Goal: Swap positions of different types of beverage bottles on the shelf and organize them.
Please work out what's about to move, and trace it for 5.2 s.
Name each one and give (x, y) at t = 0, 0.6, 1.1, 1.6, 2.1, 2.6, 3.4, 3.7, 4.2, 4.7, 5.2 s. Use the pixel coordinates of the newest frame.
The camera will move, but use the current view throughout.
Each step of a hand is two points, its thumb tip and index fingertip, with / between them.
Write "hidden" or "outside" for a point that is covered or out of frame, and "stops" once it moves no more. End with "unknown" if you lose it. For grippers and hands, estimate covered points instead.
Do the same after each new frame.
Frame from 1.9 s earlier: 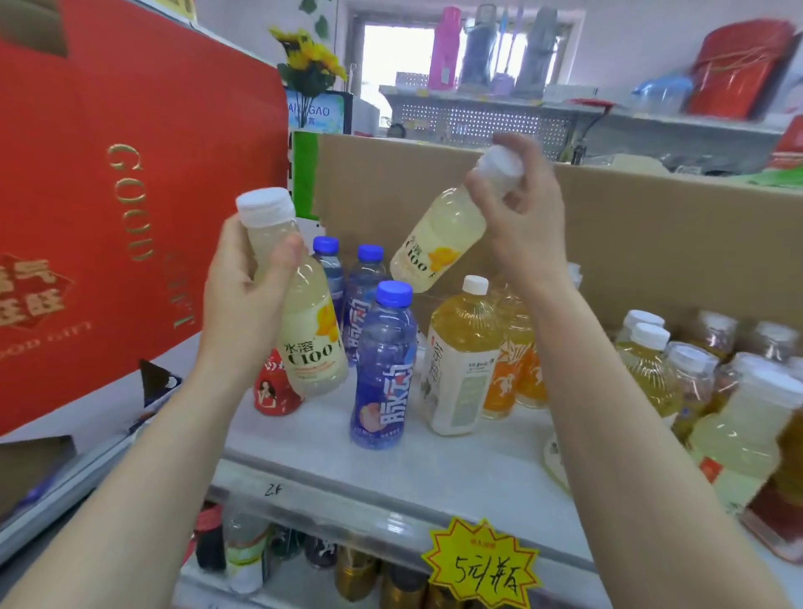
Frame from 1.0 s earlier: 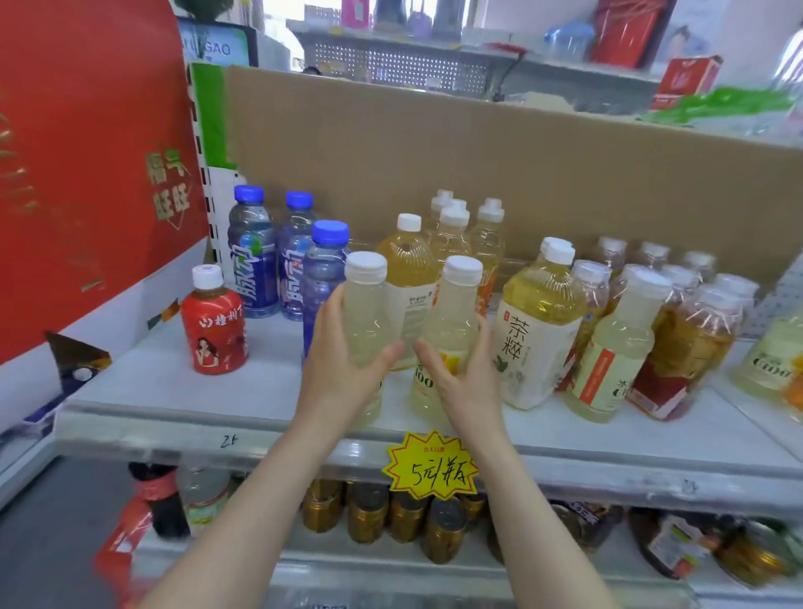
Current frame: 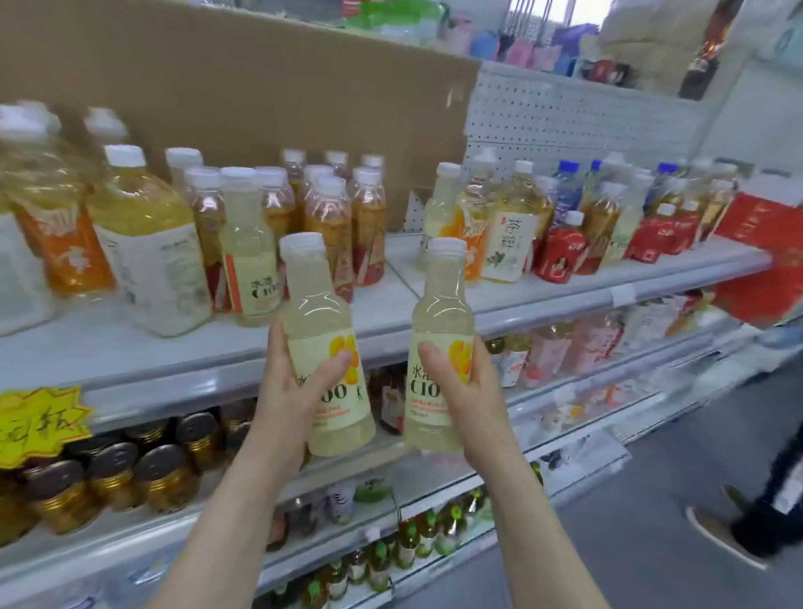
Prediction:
pale lemon C100 bottle: (324, 352) (577, 280) (625, 213) (701, 212) (704, 223) (719, 218) (719, 191) (677, 214) (672, 226) stops
pale lemon C100 bottle: (440, 352) (642, 294) (697, 233) (663, 225) (639, 214) stops
small red hawthorn juice bottle: (652, 235) (652, 235) (652, 235) (652, 235) (652, 235) (695, 231) (710, 230) (674, 237) (661, 235) (646, 244) (649, 276)
small red hawthorn juice bottle: hidden hidden (638, 228) (638, 228) (638, 228) (638, 228) (638, 228) (638, 228) (633, 230) (674, 240) (709, 238)
left hand: (350, 358)/(317, 305) (585, 283)/(544, 250) (630, 219)/(588, 194) (701, 219)/(630, 209) (676, 236)/(662, 215) (715, 232)/(680, 210) (739, 247)/(706, 220) (710, 247)/(668, 232) (699, 244)/(652, 233) (681, 247)/(636, 237) (702, 259)/(634, 271)
right hand: (423, 351)/(429, 330) (634, 293)/(623, 282) (689, 230)/(695, 226) (650, 231)/(656, 213) (669, 211)/(678, 201) (692, 227)/(706, 209) (719, 223)/(709, 208) (664, 233)/(680, 205) (635, 211)/(626, 197) (666, 235)/(662, 215) (699, 234)/(685, 220)

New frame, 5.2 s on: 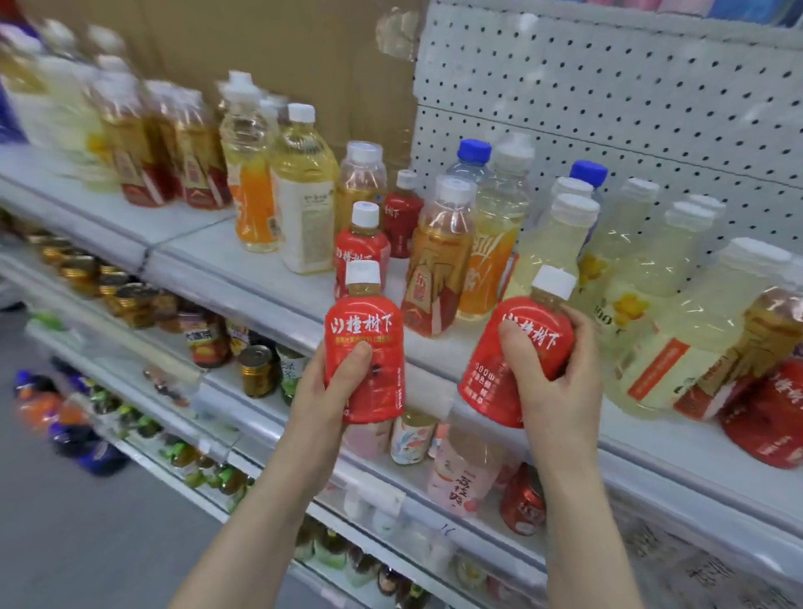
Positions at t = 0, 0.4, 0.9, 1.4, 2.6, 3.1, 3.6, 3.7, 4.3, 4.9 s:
small red hawthorn juice bottle: (364, 345) (181, 332) (116, 213) (187, 199) (152, 176) stops
small red hawthorn juice bottle: (517, 352) (329, 329) (267, 245) (273, 226) (238, 221) (281, 211) (275, 201) stops
large white-label tea bottle: (305, 192) (305, 192) (305, 192) (305, 192) (226, 187) (136, 176) (160, 206) (161, 212) (148, 253) (2, 242)
gold and red energy drink bottle: (360, 186) (360, 186) (360, 186) (360, 186) (360, 186) (360, 186) (337, 214) (328, 209) (219, 178) (92, 150)
left hand: (382, 352)/(370, 330) (171, 330)/(200, 316) (129, 217)/(138, 205) (209, 213)/(174, 166) (186, 191)/(183, 126) (82, 138)/(100, 122) (100, 166)/(134, 148) (97, 173)/(136, 158) (104, 198)/(124, 194) outside
right hand: (504, 329)/(548, 302) (306, 312)/(348, 284) (243, 234)/(306, 206) (252, 219)/(318, 195) (233, 216)/(301, 200) (277, 208)/(321, 186) (335, 165)/(381, 144) (325, 163)/(362, 137) (205, 147)/(259, 126) (86, 130)/(135, 107)

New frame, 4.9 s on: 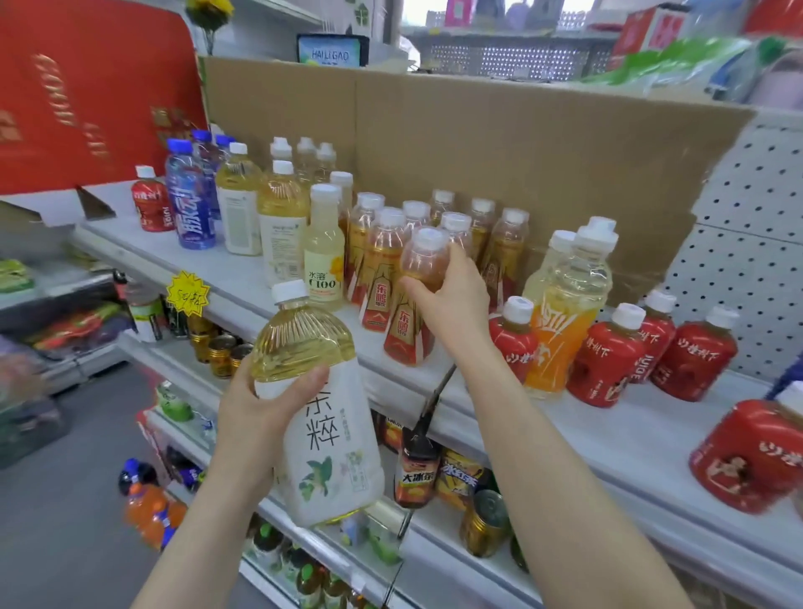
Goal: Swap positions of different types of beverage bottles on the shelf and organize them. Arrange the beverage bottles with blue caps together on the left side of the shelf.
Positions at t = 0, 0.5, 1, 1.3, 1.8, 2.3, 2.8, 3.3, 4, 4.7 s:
small red hawthorn juice bottle: (512, 339) (512, 339) (512, 339) (512, 339) (572, 384) (677, 402) stops
small red hawthorn juice bottle: (750, 450) (750, 450) (715, 413) (686, 367) (678, 355) stops
large white-label tea bottle: (316, 408) (381, 400) (482, 433) (456, 429) (447, 434) (527, 452) (800, 557) hidden hidden hidden
left hand: (322, 381)/(301, 347) (393, 372)/(375, 344) (503, 413)/(484, 369) (476, 408)/(455, 365) (473, 423)/(445, 375) (551, 436)/(529, 386) outside outside outside outside
right hand: (402, 274)/(437, 243) (485, 285)/(510, 227) (700, 423)/(782, 405) (603, 347)/(650, 325) (548, 386)/(609, 352) (727, 412)/(779, 401) outside unknown

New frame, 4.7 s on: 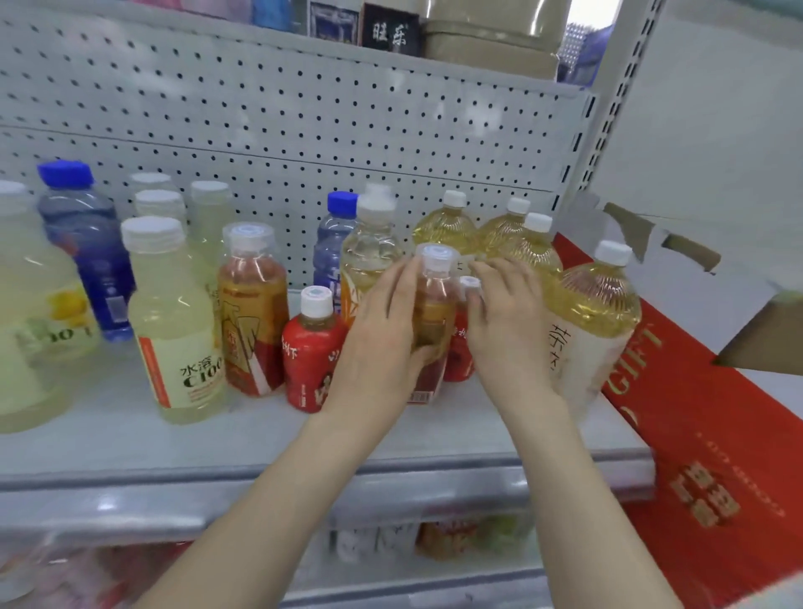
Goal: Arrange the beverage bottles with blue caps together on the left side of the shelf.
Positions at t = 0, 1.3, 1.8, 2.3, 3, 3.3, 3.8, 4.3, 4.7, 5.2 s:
small red hawthorn juice bottle: (462, 333) (226, 407) outside outside outside hidden hidden hidden outside outside
gold and red energy drink bottle: (430, 324) (421, 340) (110, 414) outside outside outside outside outside outside outside
left hand: (430, 350)/(413, 257) (265, 443)/(220, 370) outside unknown
right hand: (481, 291)/(478, 268) (392, 323)/(425, 293) (45, 382)/(81, 334) outside outside outside outside outside outside outside

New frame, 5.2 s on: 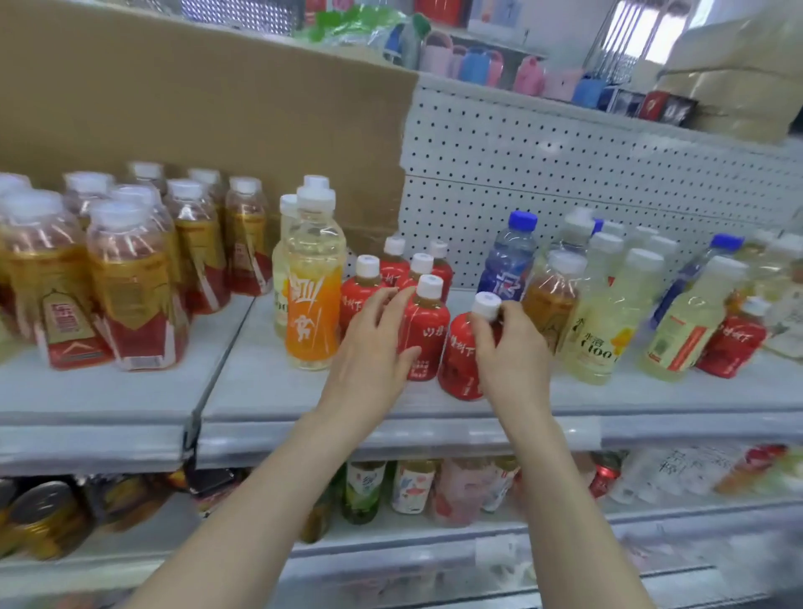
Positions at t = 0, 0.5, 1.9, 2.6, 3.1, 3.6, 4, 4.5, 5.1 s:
small red hawthorn juice bottle: (424, 329) (395, 318) stops
small red hawthorn juice bottle: (469, 349) (439, 318) stops
gold and red energy drink bottle: (552, 299) (552, 299) (617, 338) (402, 341) (95, 307) (62, 310) stops
orange sports drink bottle: (571, 239) (571, 239) (553, 294) (271, 407) outside outside outside outside hidden
orange sports drink bottle: (312, 276) (312, 276) (312, 276) (312, 276) (312, 276) (312, 276) (312, 275) (144, 294) outside
left hand: (417, 346)/(409, 281) (404, 329)/(399, 270) (580, 294)/(528, 264) (244, 358)/(192, 330) outside outside outside outside unknown
right hand: (477, 312)/(486, 320) (449, 286)/(452, 282) (590, 333)/(641, 297) (390, 331)/(414, 286) (25, 303)/(112, 233) outside/(93, 226) (278, 260)/(351, 226) (59, 280)/(138, 195) outside

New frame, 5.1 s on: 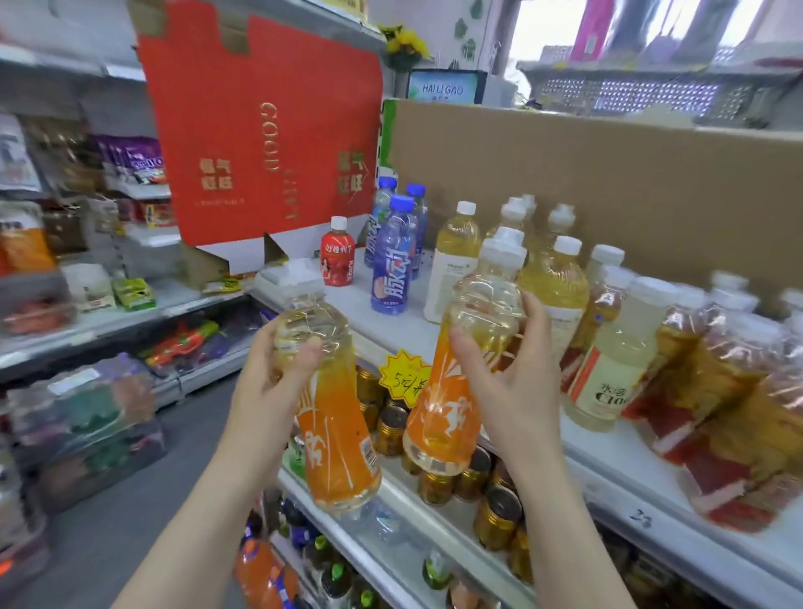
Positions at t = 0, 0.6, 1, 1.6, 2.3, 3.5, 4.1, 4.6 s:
orange sports drink bottle: (326, 389) (340, 281) (354, 266) (493, 280) (485, 301) (633, 519) hidden hidden
orange sports drink bottle: (464, 358) (475, 278) (505, 256) (507, 277) (507, 277) (507, 277) hidden hidden
large white-label tea bottle: (453, 261) (453, 261) (453, 261) (457, 258) (469, 278) (527, 418) outside hidden
left hand: (316, 344)/(299, 315) (336, 253)/(336, 232) (353, 245)/(361, 225) (469, 252)/(444, 212) (456, 304)/(433, 254) (490, 422)/(508, 404) outside unknown
right hand: (452, 325)/(514, 280) (456, 270)/(506, 244) (483, 266)/(531, 239) (456, 282)/(509, 271) (452, 300)/(508, 293) (605, 490)/(651, 515) unknown

